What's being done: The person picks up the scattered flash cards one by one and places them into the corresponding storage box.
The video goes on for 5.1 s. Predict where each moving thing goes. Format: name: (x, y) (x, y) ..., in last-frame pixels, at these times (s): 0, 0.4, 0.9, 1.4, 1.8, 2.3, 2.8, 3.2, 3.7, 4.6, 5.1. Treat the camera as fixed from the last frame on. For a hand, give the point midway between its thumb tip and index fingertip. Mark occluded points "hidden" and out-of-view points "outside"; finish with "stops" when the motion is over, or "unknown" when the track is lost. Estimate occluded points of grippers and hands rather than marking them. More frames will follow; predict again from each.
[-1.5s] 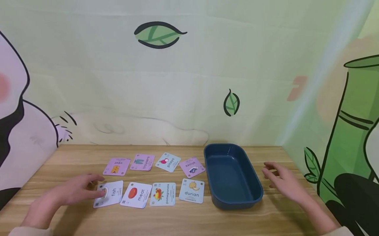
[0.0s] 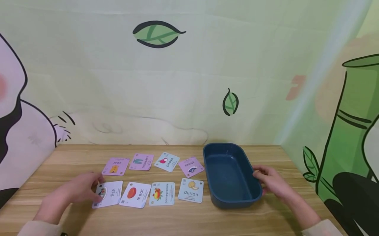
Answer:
white fish flash card: (107, 195) (105, 195) (105, 195) (107, 189) (114, 182) (131, 176) (134, 179) (134, 179) (134, 180) (136, 178) (137, 177)
left hand: (109, 185) (106, 183) (105, 180) (108, 175) (113, 168) (127, 165) (131, 166) (130, 166) (131, 167) (132, 165) (135, 164)

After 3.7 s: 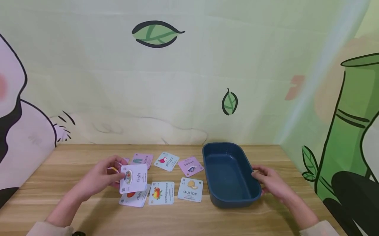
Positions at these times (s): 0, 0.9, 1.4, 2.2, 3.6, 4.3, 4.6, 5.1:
white fish flash card: (134, 179) (135, 178) (137, 177) (146, 174) (168, 171) (189, 173) (196, 171) (206, 171)
left hand: (130, 166) (132, 165) (134, 164) (142, 162) (161, 160) (179, 161) (186, 160) (195, 160)

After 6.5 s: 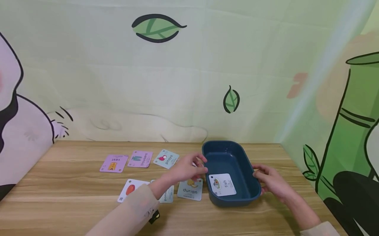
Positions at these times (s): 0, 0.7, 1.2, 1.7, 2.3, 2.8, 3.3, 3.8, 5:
left hand: (203, 162) (177, 157) (153, 152) (135, 150) (119, 156) (118, 159) (117, 161) (118, 159) (115, 162)

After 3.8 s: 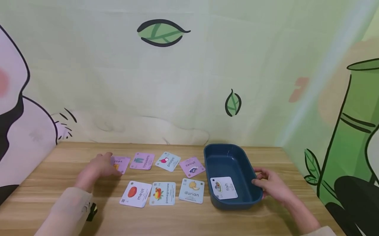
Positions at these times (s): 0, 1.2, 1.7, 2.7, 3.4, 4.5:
purple vest flash card: (117, 165) (114, 166) (114, 166) hidden (113, 169) (140, 157)

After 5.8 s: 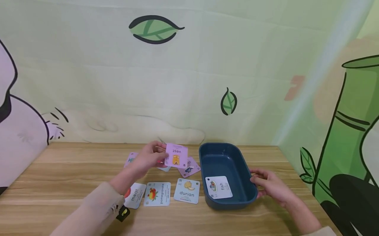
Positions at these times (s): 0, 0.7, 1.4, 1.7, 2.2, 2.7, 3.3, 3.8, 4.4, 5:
purple vest flash card: (176, 156) (192, 155) (206, 159) (209, 162) (214, 172) (217, 182) stops
left hand: (167, 148) (182, 148) (196, 151) (200, 152) (204, 160) (204, 161) (183, 157) (159, 151) (143, 153) (137, 154)

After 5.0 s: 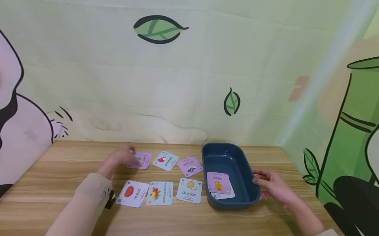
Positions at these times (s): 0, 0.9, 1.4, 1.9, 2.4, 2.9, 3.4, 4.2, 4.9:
purple trousers flash card: (139, 161) (138, 161) (138, 162) (139, 162) (141, 160) (145, 156) (162, 157) (191, 163) (211, 171)
left hand: (140, 153) (138, 156) (137, 155) (136, 154) (137, 151) (142, 148) (154, 148) (180, 154) (202, 160)

